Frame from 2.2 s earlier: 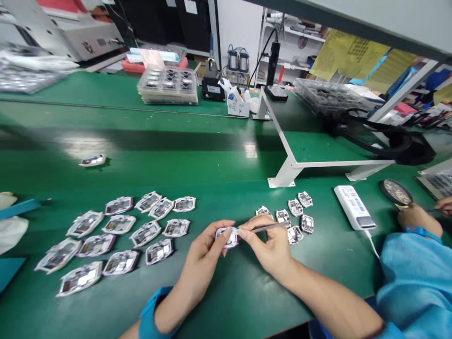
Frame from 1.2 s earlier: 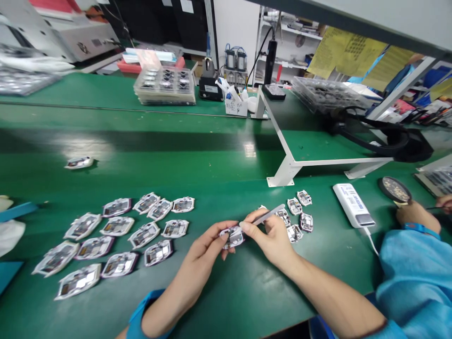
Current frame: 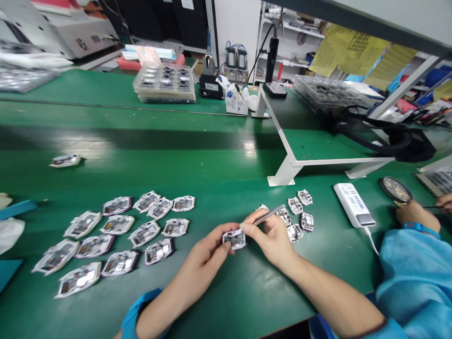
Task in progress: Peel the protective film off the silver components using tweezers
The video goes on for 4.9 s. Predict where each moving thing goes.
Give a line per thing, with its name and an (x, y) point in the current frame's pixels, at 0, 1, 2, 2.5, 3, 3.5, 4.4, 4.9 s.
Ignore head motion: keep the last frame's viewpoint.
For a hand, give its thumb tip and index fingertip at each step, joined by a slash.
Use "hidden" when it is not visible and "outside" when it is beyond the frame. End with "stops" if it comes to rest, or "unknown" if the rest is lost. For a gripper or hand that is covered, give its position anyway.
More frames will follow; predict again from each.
metal tweezers: (264, 218) (264, 220) (270, 253) (271, 252) (260, 231) (258, 228) (265, 233) (266, 233)
left hand: (231, 241)/(241, 229) (226, 224)/(234, 228) (232, 230)/(233, 239) (229, 229)/(233, 236) (234, 233)/(235, 242) (235, 230)/(233, 241) (234, 234)/(236, 235) (237, 235)/(237, 232)
right hand: (242, 225)/(246, 225) (245, 223)/(246, 220) (236, 251)/(235, 254) (237, 250)/(234, 254) (238, 236)/(238, 238) stops

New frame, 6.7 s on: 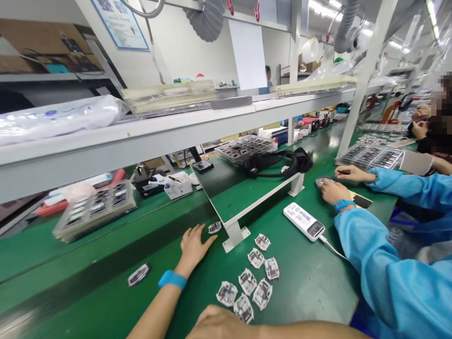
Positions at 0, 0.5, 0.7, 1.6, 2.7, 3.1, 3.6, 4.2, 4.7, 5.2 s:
metal tweezers: outside outside outside outside (194, 334) (194, 333) (203, 312) (202, 311) (202, 314) (203, 324)
silver component: (215, 227) (197, 247) (185, 283) outside outside outside outside outside outside outside
left hand: (211, 233)/(205, 226) (207, 247)/(196, 245) (196, 284)/(188, 273) outside outside outside outside outside outside outside

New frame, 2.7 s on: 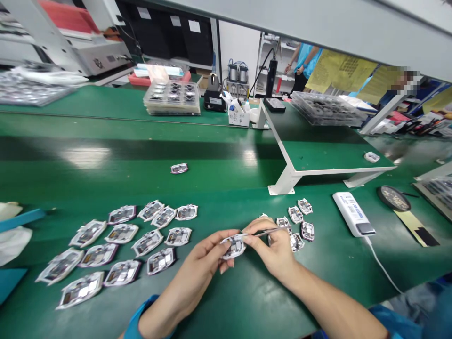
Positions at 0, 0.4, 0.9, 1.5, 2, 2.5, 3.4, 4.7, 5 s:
metal tweezers: (258, 234) (260, 234) (266, 224) (267, 223) (266, 226) (265, 232) (264, 227) stops
left hand: (236, 240)/(238, 236) (240, 240)/(239, 234) (238, 246)/(240, 237) (240, 251)/(241, 236) (241, 250)/(240, 237) (237, 238)/(238, 236) (234, 238)/(240, 238) (239, 250)/(241, 235) (237, 251)/(242, 236)

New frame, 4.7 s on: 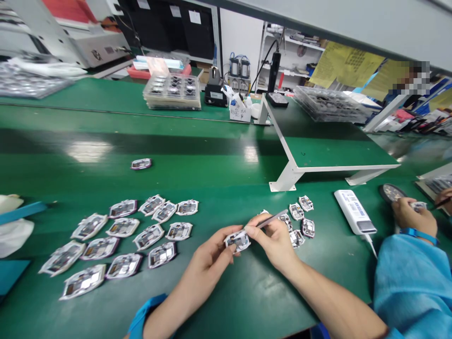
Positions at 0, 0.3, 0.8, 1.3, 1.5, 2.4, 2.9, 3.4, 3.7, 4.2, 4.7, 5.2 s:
metal tweezers: (266, 221) (266, 222) (264, 224) (263, 225) (264, 225) (261, 234) (271, 251) (261, 235) (261, 232) (255, 232) (261, 233) (263, 232)
silver component: (237, 241) (237, 242) (237, 244) (236, 245) (235, 245) (234, 246) (230, 250) (233, 249) (232, 248) (230, 247) (229, 246) (230, 243)
left hand: (239, 245)/(242, 231) (238, 246)/(243, 232) (235, 246)/(243, 233) (236, 246)/(244, 236) (237, 242)/(244, 236) (236, 231)/(239, 236) (236, 233)/(238, 241) (237, 235)/(237, 245) (237, 235)/(235, 245) (237, 234)/(238, 240) (237, 238)/(239, 240) (242, 246)/(242, 234)
right hand: (245, 228)/(247, 228) (245, 228)/(248, 228) (245, 231)/(247, 231) (243, 232)/(246, 233) (243, 232)/(246, 233) (243, 238)/(244, 239) (240, 249)/(239, 254) (240, 241)/(241, 240) (243, 237)/(245, 236) stops

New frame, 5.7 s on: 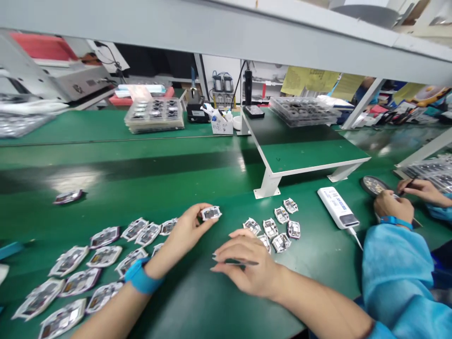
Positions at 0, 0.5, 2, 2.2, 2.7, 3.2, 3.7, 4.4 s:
metal tweezers: (236, 262) (236, 281) (237, 245) (239, 246) (243, 231) stops
silver component: (210, 214) (187, 191) stops
silver component: (252, 226) (252, 226) (216, 257) (215, 257) (215, 256) stops
left hand: (217, 215)/(214, 209) (247, 227)/(253, 206) (216, 255)/(221, 245) (213, 250)/(221, 246) (211, 248)/(221, 243) (215, 248)/(221, 241) (217, 255)/(222, 242) (220, 258)/(223, 242)
right hand: (212, 268)/(215, 266) (212, 283)/(210, 284) (217, 252)/(218, 253) (217, 252)/(219, 252) (223, 243)/(226, 243) (226, 240)/(228, 238) stops

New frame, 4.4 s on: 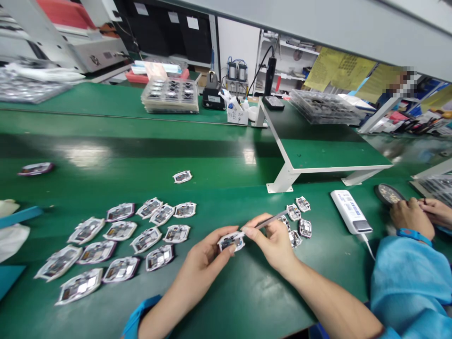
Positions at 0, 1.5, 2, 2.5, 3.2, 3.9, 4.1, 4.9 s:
metal tweezers: (264, 223) hidden hidden (267, 232) (284, 214) (276, 209) (278, 202) (243, 265)
silver component: (232, 241) hidden hidden (236, 254) (236, 254) hidden hidden hidden
black smartphone: hidden hidden hidden hidden (229, 234) (249, 282) (250, 275) (216, 220)

